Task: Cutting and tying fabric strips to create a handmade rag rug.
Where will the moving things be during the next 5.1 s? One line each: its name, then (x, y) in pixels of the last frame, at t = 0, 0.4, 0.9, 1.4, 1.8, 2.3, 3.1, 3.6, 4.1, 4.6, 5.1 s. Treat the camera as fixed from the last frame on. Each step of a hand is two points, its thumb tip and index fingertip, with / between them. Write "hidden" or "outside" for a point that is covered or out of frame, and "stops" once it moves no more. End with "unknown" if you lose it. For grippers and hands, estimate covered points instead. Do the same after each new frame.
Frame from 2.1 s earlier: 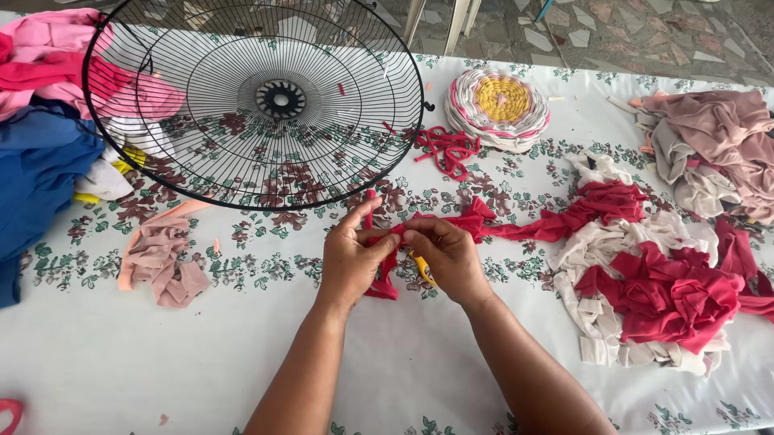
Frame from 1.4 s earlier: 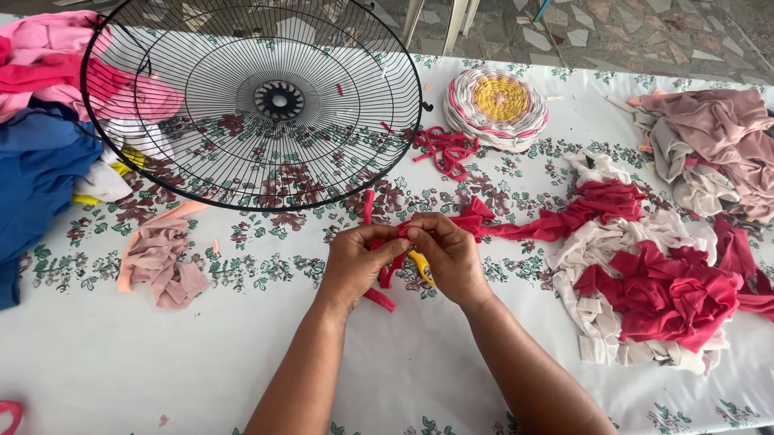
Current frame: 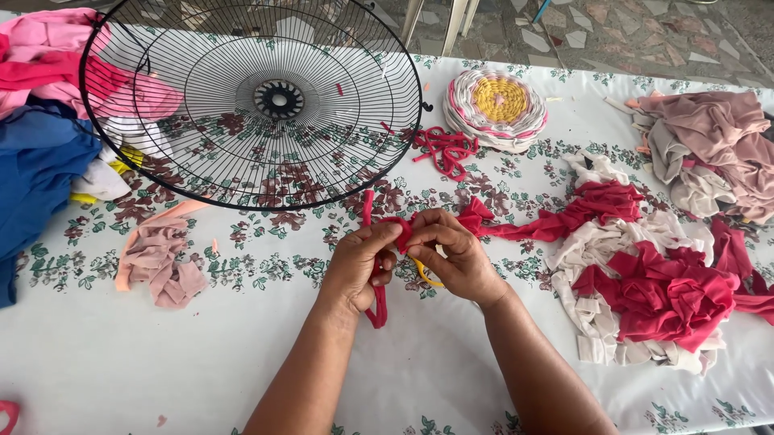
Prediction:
long red fabric strip: (404, 230) (401, 229) (409, 228) (409, 226) (406, 226) (410, 226) (426, 234) (425, 232) (425, 232) (422, 233) (415, 234)
yellow-handled scissors: (421, 266) (421, 266) (421, 266) (421, 266) (421, 266) (421, 266) (421, 266) (419, 264) (418, 270) (415, 267) (435, 282)
left hand: (398, 230)/(396, 230) (393, 232)/(391, 228) (409, 238)/(402, 230) (406, 233)/(392, 219) (409, 243)/(392, 217) (406, 243)/(390, 217) (399, 244)/(378, 220) (401, 245)/(379, 218) (414, 257)/(399, 232) (396, 243)/(374, 221) (367, 234)/(348, 210)
right hand: (409, 252)/(406, 247) (407, 264)/(400, 258) (411, 264)/(403, 256) (413, 259)/(410, 250) (419, 248)/(417, 241) (421, 249)/(417, 241) (434, 285)/(435, 268) (435, 274)/(428, 252) (419, 263)/(420, 253) (433, 289)/(430, 266) (457, 297)/(451, 274)

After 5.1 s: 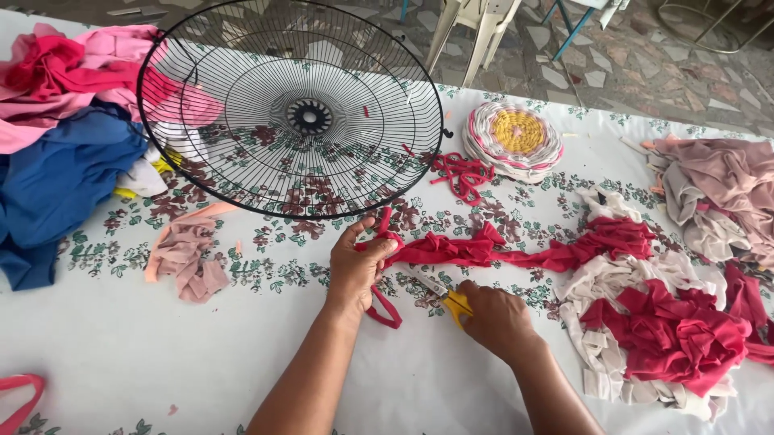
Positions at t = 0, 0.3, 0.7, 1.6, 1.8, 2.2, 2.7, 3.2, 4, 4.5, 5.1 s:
yellow-handled scissors: (450, 298) (456, 292) (434, 305) (438, 300) stops
left hand: (391, 244)/(374, 221) (389, 245)/(373, 222) (404, 249)/(391, 226) (410, 255)/(397, 231) (410, 254)/(398, 231) (417, 251)/(393, 230) (417, 253)/(392, 232) (418, 254)/(390, 233) (422, 261)/(387, 232) (417, 267)/(384, 226) (417, 269)/(384, 225)
right hand: (471, 315)/(466, 292) (473, 304)/(471, 281) (419, 329)/(421, 310) (422, 319)/(417, 287) (423, 318)/(417, 287) (425, 320)/(418, 288) (427, 320)/(420, 291) (428, 315)/(420, 294) (431, 316)/(419, 301) (428, 322)/(418, 304) (425, 319)/(416, 303)

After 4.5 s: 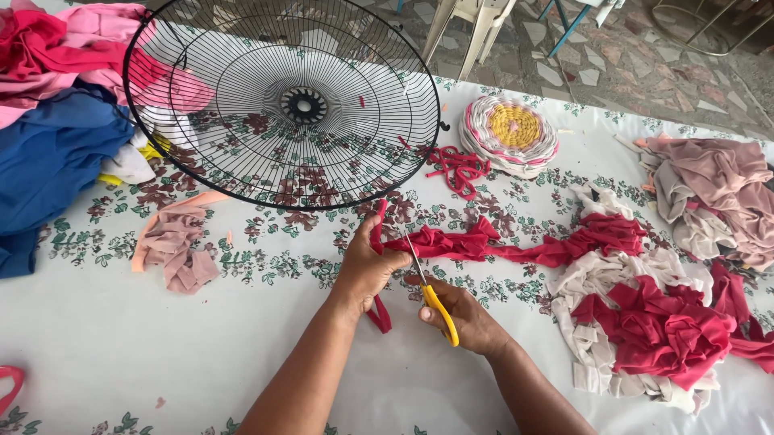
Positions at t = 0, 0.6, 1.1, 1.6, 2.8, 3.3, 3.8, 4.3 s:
long red fabric strip: (431, 243) (432, 242) (434, 244) (428, 236) (430, 237) (431, 241) (428, 246) (418, 255)
yellow-handled scissors: (428, 291) (428, 291) (453, 272) (487, 274) (487, 274) (447, 277) (446, 282) (473, 277)
left hand: (409, 259)/(376, 218) (409, 261)/(375, 217) (407, 256)/(401, 236) (415, 266)/(410, 254) (415, 259)/(415, 255) (407, 249)/(405, 245) (393, 238)/(389, 234) (381, 229)/(377, 225)
right hand: (420, 315)/(409, 297) (417, 312)/(408, 296) (470, 297)/(460, 268) (419, 266)/(417, 260) (424, 254)/(421, 252) (468, 290)/(469, 267) (460, 306)/(459, 282) (470, 312)/(473, 267)

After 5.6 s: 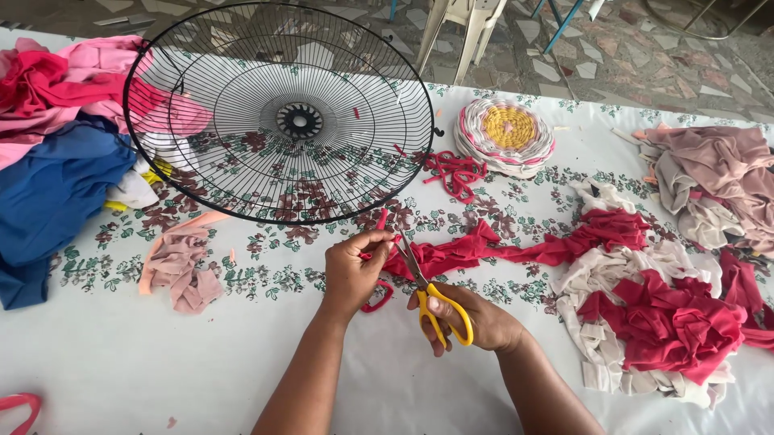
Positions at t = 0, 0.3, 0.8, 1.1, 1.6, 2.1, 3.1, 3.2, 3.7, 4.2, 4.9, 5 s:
yellow-handled scissors: (426, 291) (426, 288) (425, 288) (425, 286) (422, 286) (451, 302) (459, 310) stops
left hand: (388, 249)/(391, 236) (391, 248)/(396, 243) (397, 246)/(400, 243) (400, 251)/(404, 248) (400, 251)/(401, 251) (383, 241)/(388, 244) (422, 262)/(422, 261) (423, 261)/(424, 261) (395, 241)/(415, 221) (412, 252)/(427, 225) (421, 263)/(423, 258) (422, 265)/(422, 262)
right hand: (429, 299)/(413, 313) (438, 296)/(421, 319) (425, 299)/(414, 313) (423, 298)/(413, 306) (419, 298)/(414, 306) (474, 309)/(457, 284) (433, 259)/(425, 259) (430, 257)/(427, 258) (426, 284)/(423, 280) (431, 275)/(423, 266) (442, 272)/(441, 272) (441, 272)/(440, 271)

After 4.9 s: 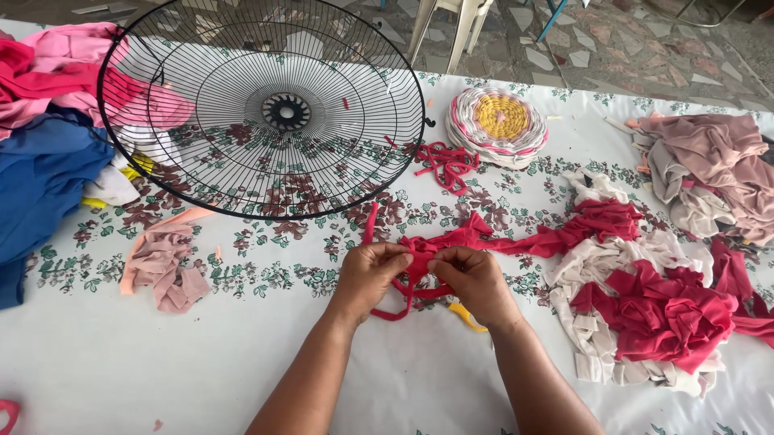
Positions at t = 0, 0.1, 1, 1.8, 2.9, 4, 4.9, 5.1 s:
left hand: (412, 258)/(414, 253) (413, 260)/(414, 257) (424, 265)/(422, 251) (412, 265)/(413, 241) (392, 246)/(395, 238) (428, 269)/(425, 251) (415, 259)/(423, 261) (424, 265)/(427, 261)
right hand: (433, 267)/(433, 266) (433, 267)/(432, 265) (438, 266)/(436, 266) (421, 271)/(418, 263) (420, 275)/(425, 277) (425, 272)/(430, 270) (431, 273)/(429, 267) (430, 270)/(428, 266)

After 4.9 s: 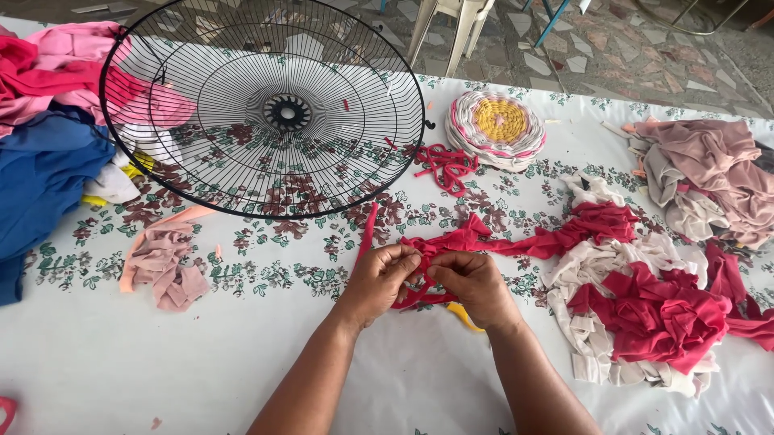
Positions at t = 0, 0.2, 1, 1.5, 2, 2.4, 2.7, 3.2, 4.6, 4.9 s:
left hand: (416, 259)/(423, 262) (425, 266)/(427, 262) (422, 259)/(423, 263) (425, 257)/(428, 260) (415, 254)/(416, 258) (409, 245)/(415, 244) (408, 244)/(410, 245) (413, 248)/(413, 248) (422, 263)/(428, 260) (426, 261)/(423, 260)
right hand: (431, 274)/(429, 268) (431, 270)/(428, 267) (435, 266)/(431, 265) (430, 262)/(428, 264) (463, 255)/(438, 241) (451, 280)/(444, 251) (427, 271)/(429, 251) (425, 269)/(430, 255) (429, 264)/(432, 260) (436, 262)/(440, 258)

